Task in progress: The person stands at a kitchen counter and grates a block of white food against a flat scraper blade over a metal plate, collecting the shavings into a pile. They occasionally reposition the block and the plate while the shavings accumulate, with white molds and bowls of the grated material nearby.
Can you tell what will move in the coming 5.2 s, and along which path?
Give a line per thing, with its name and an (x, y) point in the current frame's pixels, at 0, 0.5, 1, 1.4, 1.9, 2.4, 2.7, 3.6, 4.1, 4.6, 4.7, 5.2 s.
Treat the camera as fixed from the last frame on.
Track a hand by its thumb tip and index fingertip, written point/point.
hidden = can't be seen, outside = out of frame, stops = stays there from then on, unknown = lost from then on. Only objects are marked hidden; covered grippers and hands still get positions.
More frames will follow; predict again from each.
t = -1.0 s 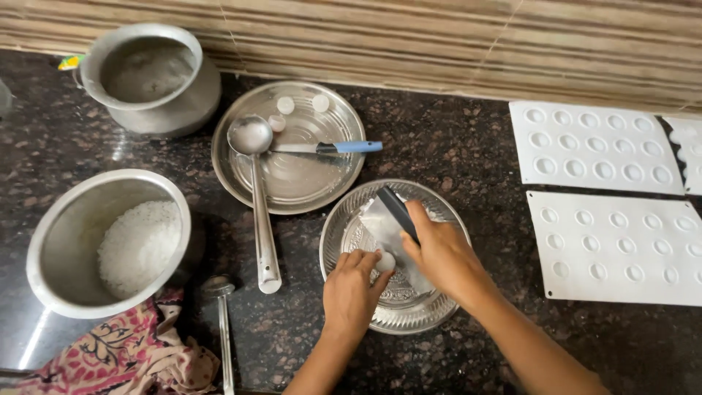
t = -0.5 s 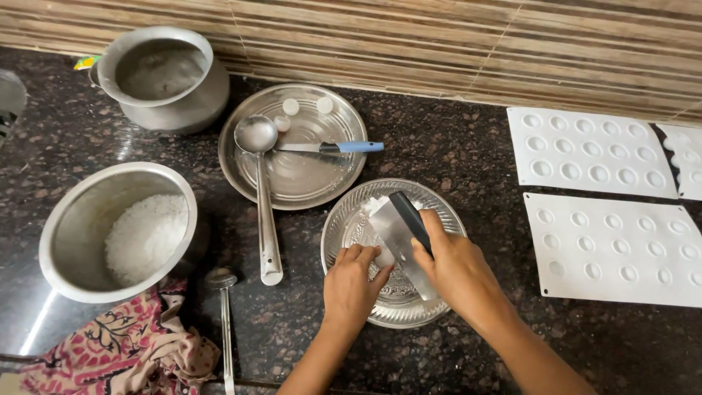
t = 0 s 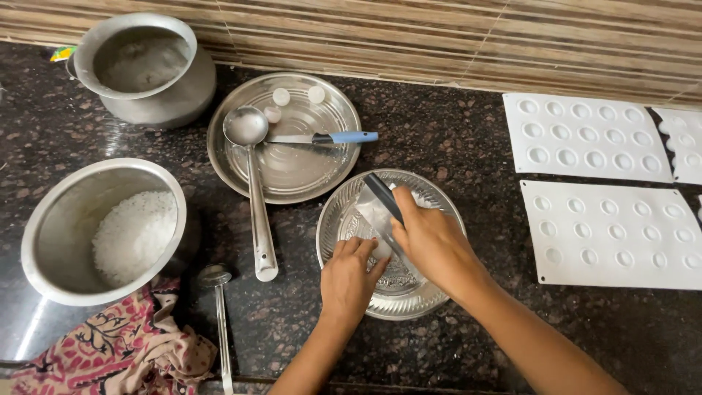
steel bench scraper with black handle: (384, 213) (370, 211) (405, 222) (411, 232) (400, 230) (393, 222) (387, 220) (399, 229) (385, 225) (404, 215) (422, 210) (403, 230)
left hand: (385, 261)/(375, 243) (388, 267)/(377, 250) (389, 263)/(374, 251) (380, 259)/(374, 242) (381, 253)/(375, 244) (384, 256)/(377, 245) (389, 260)/(381, 249) (389, 261)/(381, 248) (372, 256)/(365, 242) (380, 257)/(374, 241) stops
right hand: (393, 224)/(400, 202) (385, 229)/(391, 204) (416, 225)/(425, 200) (421, 243)/(431, 225) (411, 246)/(422, 224) (405, 236)/(416, 218) (398, 230)/(407, 213) (410, 237)/(422, 223) (398, 233)/(412, 217) (408, 212)/(413, 201) (421, 210)/(420, 208) (406, 227)/(419, 217)

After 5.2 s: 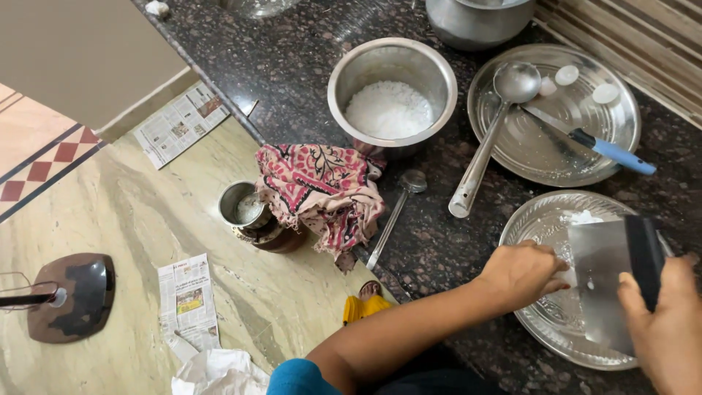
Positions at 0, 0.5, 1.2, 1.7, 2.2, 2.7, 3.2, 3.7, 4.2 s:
steel bench scraper with black handle: (614, 280) (648, 289) (631, 280) (614, 276) (609, 252) (592, 236) (615, 284) (593, 236) (637, 265)
left hand: (566, 290)/(563, 271) (572, 292)/(563, 273) (567, 293)/(560, 270) (561, 292)/(555, 275) (560, 289)/(559, 275) (563, 296)/(557, 278) (563, 306)/(552, 280) (568, 298)/(558, 274) (562, 289)/(564, 271)
right hand: (622, 279)/(648, 280) (643, 286)/(674, 293) (647, 280)/(675, 279) (630, 286)/(662, 279) (616, 265)/(644, 260) (601, 257)/(626, 246) (635, 290)/(666, 286) (604, 256)/(633, 243) (652, 269)/(678, 265)

